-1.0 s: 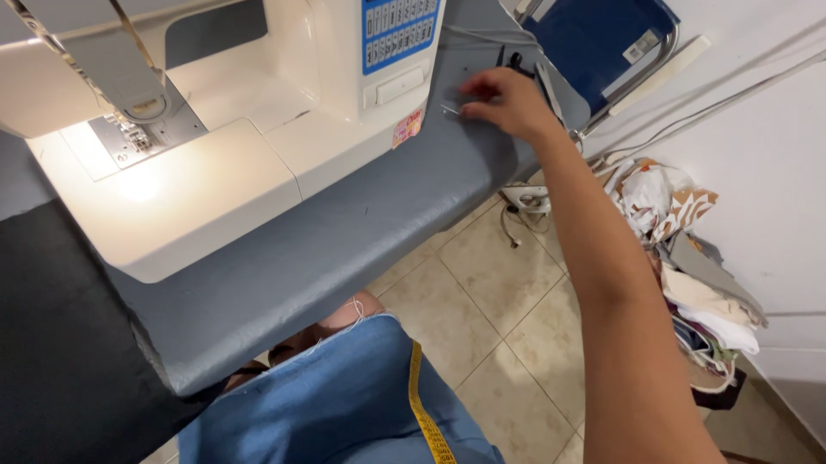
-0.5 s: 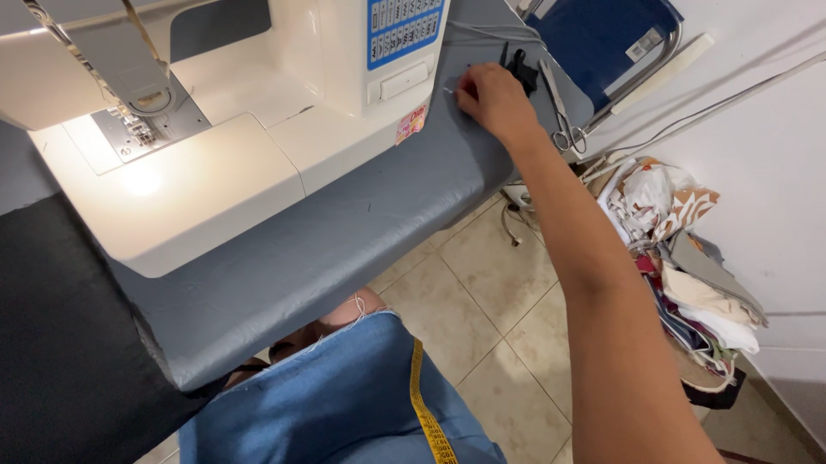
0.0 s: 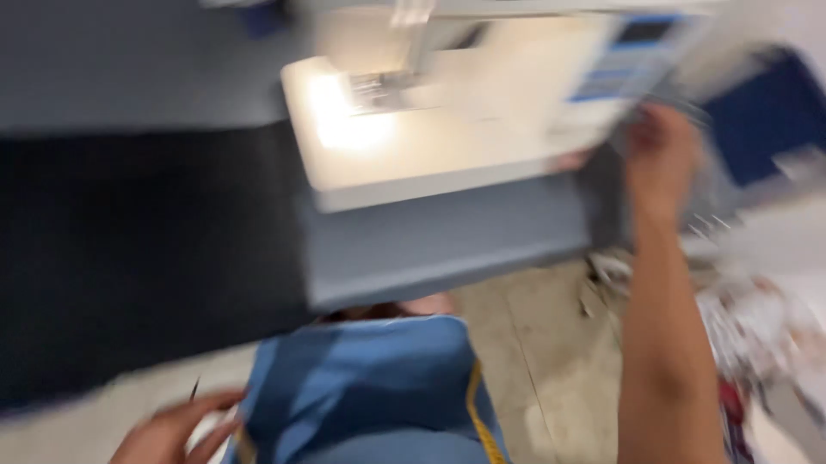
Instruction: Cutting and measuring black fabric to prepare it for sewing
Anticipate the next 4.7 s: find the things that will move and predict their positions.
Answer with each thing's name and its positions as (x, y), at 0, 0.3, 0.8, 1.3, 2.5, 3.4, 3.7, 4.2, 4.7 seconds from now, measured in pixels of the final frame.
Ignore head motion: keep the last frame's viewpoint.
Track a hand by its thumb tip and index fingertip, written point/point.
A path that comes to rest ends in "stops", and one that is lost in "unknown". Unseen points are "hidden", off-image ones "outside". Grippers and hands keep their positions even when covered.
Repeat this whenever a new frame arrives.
black fabric piece: (136, 251) (136, 251) (137, 271) (143, 298) (146, 262) (138, 282) (120, 284) (206, 260) (125, 301)
right hand: (619, 145)/(621, 131) (401, 344)/(388, 332) (298, 391)/(300, 376) (297, 410)/(300, 390) (221, 318)/(244, 322) (323, 328)/(318, 330) (324, 337)/(324, 338) (323, 349)/(335, 343) (319, 368)/(324, 361)

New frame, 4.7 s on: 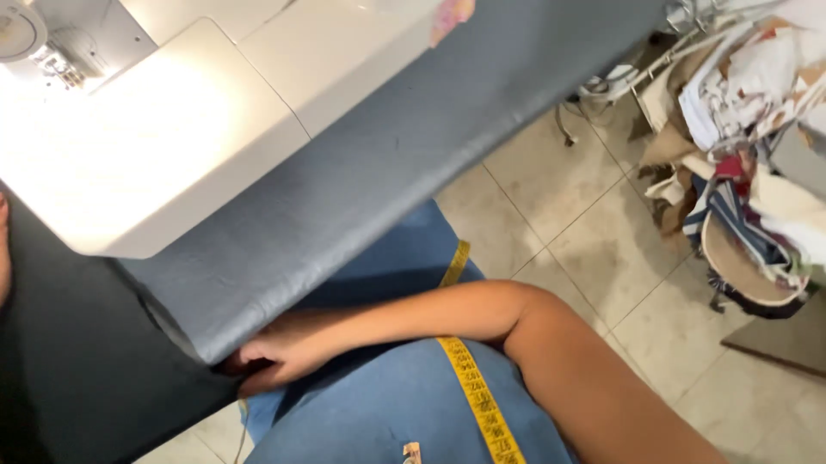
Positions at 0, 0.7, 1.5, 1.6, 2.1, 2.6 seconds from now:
black fabric piece: (84, 367) outside (7, 434) (3, 436) (21, 453) (40, 420)
left hand: (28, 189)/(25, 166) outside (55, 145)/(7, 147) (47, 146)/outside (97, 199)/(82, 155) (123, 189)/(65, 193)
right hand: (249, 397)/(261, 379) (244, 452)/(262, 437) (317, 417)/(326, 408) (318, 414)/(325, 404) (327, 413)/(336, 406) (318, 397)/(332, 393)

